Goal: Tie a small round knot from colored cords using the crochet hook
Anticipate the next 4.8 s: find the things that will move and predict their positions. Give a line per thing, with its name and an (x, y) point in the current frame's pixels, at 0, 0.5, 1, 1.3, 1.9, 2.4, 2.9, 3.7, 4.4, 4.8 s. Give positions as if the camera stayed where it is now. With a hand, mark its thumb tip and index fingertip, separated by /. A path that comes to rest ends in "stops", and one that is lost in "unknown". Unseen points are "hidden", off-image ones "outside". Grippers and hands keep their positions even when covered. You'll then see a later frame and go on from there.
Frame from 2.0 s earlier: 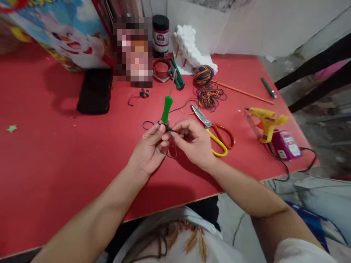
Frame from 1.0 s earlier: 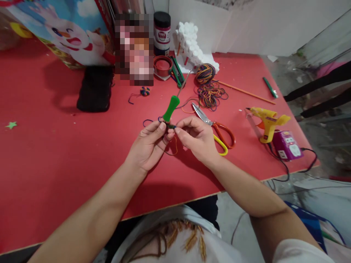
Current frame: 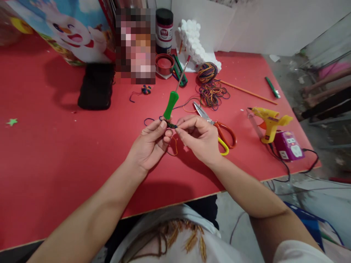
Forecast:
green-handled crochet hook: (172, 102) (174, 102) (180, 107) (176, 105) (175, 103) (177, 104) (175, 102) (171, 101) (180, 101) (194, 116)
small multicolored cord knot with trailing cord: (171, 125) (171, 124) (173, 125) (173, 125) (170, 126) (170, 127) (169, 126) (169, 127) (170, 127) (176, 132)
left hand: (170, 122)/(165, 121) (167, 123)/(163, 121) (171, 121)/(166, 121) (170, 122)/(165, 122) (170, 121)/(168, 120) (170, 122)/(167, 122) (167, 125)/(171, 121) (167, 127)/(171, 122) (171, 128)/(173, 120) (177, 132)/(178, 130)
right hand: (174, 130)/(180, 131) (175, 129)/(182, 128) (177, 126)/(178, 124) (177, 126)/(181, 123) (179, 131)/(171, 132) (179, 131)/(171, 131) (179, 132)/(168, 130) (179, 133)/(168, 131) (179, 132)/(170, 128) (188, 124)/(184, 114)

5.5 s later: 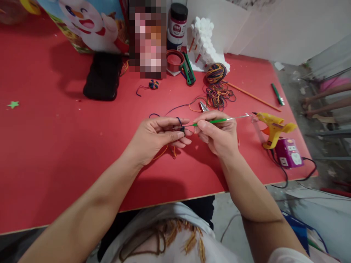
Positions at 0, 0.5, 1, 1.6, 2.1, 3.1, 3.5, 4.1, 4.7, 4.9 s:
green-handled crochet hook: (213, 122) (216, 124) (217, 126) (214, 134) (200, 141) (215, 129) (208, 127) (206, 123) stops
small multicolored cord knot with trailing cord: (182, 129) (185, 136) (183, 135) (177, 129) (178, 126) (178, 130) (178, 131) (178, 123) (179, 124) (179, 120)
left hand: (190, 135)/(188, 123) (191, 138)/(188, 128) (184, 136)/(185, 126) (181, 131)/(179, 118) (179, 124)/(179, 115) (179, 126)/(182, 126) (181, 130)/(186, 127) (179, 122)/(183, 119) (183, 123)/(183, 116) (181, 121)/(181, 110)
right hand: (197, 122)/(197, 122) (199, 126)/(203, 127) (198, 126)/(201, 130) (192, 129)/(193, 134) (185, 136)/(178, 127) (200, 124)/(195, 129) (194, 124)/(190, 124) (196, 119)/(192, 118) (200, 115)/(193, 117) (201, 113)/(195, 114)

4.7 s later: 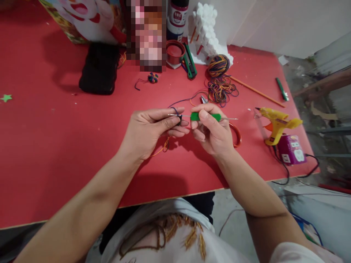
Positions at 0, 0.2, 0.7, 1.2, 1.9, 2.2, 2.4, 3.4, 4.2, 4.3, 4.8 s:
green-handled crochet hook: (207, 117) (207, 116) (204, 119) (204, 120) (199, 134) (203, 121) (205, 121) (211, 121) (225, 127) (223, 127) (206, 120)
small multicolored cord knot with trailing cord: (180, 119) (180, 115) (177, 116) (177, 115) (176, 120) (175, 118) (174, 118) (169, 116) (174, 141) (175, 142) (181, 123)
left hand: (184, 118)/(183, 110) (182, 116)/(181, 104) (181, 112)/(179, 111) (180, 115)/(178, 103) (181, 116)/(178, 109) (178, 117)/(176, 110) (177, 117)/(176, 108) (172, 115)/(169, 109) (179, 143)/(178, 136) (183, 143)/(182, 136) (187, 128)/(187, 112)
right hand: (202, 108)/(194, 111) (203, 107)/(196, 108) (197, 114)/(190, 108) (196, 114)/(188, 109) (184, 127)/(174, 116) (194, 115)/(186, 104) (198, 115)/(189, 107) (202, 114)/(192, 110) (217, 123)/(206, 126) (215, 123)/(204, 128) (203, 110)/(191, 114)

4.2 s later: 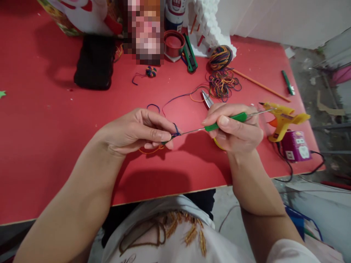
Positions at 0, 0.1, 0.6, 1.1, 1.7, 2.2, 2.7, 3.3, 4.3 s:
green-handled crochet hook: (227, 122) (225, 122) (206, 114) (219, 122) (216, 128) (195, 142) (212, 126) (213, 120) (205, 115)
small multicolored cord knot with trailing cord: (172, 137) (174, 138) (180, 118) (181, 131) (177, 122) (177, 113) (178, 120) (178, 129) (181, 114)
left hand: (178, 139)/(177, 132) (181, 139)/(181, 132) (187, 124)/(186, 107) (185, 133)/(187, 125) (186, 127)/(181, 108) (187, 119)/(180, 100) (189, 126)/(183, 110) (185, 129)/(189, 115) (188, 118)/(181, 102)
right hand: (218, 118)/(206, 121) (216, 117)/(205, 123) (203, 104)/(190, 109) (205, 117)/(197, 123) (199, 125)/(188, 122) (182, 131)/(171, 118) (196, 121)/(185, 121) (203, 116)/(192, 120) (197, 108)/(186, 103)

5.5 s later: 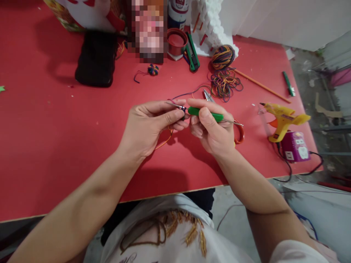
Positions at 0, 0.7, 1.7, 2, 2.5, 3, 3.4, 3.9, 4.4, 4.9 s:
green-handled crochet hook: (207, 115) (208, 112) (205, 118) (200, 123) (209, 117) (218, 119) (228, 121) (215, 118) (209, 111) (223, 118)
small multicolored cord knot with trailing cord: (183, 113) (179, 111) (179, 113) (181, 115) (176, 113) (171, 116) (172, 129) (176, 129) (183, 120) (182, 125)
left hand: (190, 112)/(184, 107) (183, 112)/(179, 93) (185, 111)/(175, 91) (188, 113)/(180, 97) (183, 112)/(177, 90) (179, 113)/(177, 94) (176, 130)/(184, 112) (185, 130)/(185, 110) (191, 122)/(188, 102) (186, 126)/(188, 106)
right hand: (200, 106)/(186, 102) (202, 106)/(193, 99) (196, 112)/(185, 103) (187, 120)/(180, 104) (202, 112)/(190, 101) unknown

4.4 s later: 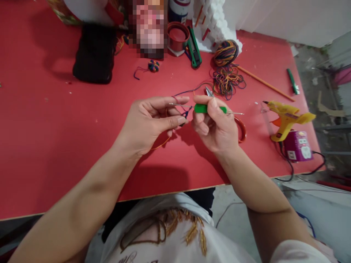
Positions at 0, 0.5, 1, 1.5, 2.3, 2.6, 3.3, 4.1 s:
green-handled crochet hook: (211, 109) (226, 116) (219, 126) (203, 142) (227, 116) (218, 116) (207, 130) (222, 118)
small multicolored cord knot with trailing cord: (184, 118) (184, 123) (181, 119) (180, 115) (184, 130) (189, 120) (186, 118) (176, 116)
left hand: (193, 120)/(190, 100) (188, 125)/(189, 104) (190, 123)/(186, 96) (190, 115)/(184, 89) (190, 131)/(198, 111) (197, 124)/(195, 96) (195, 119)/(188, 95) (184, 118)/(184, 93)
right hand: (208, 99)/(194, 102) (211, 111)/(204, 112) (200, 122)/(190, 116) (186, 130)/(174, 121) (218, 108)/(207, 118) (211, 107)/(197, 108) (191, 123)/(184, 108) (211, 108)/(194, 106)

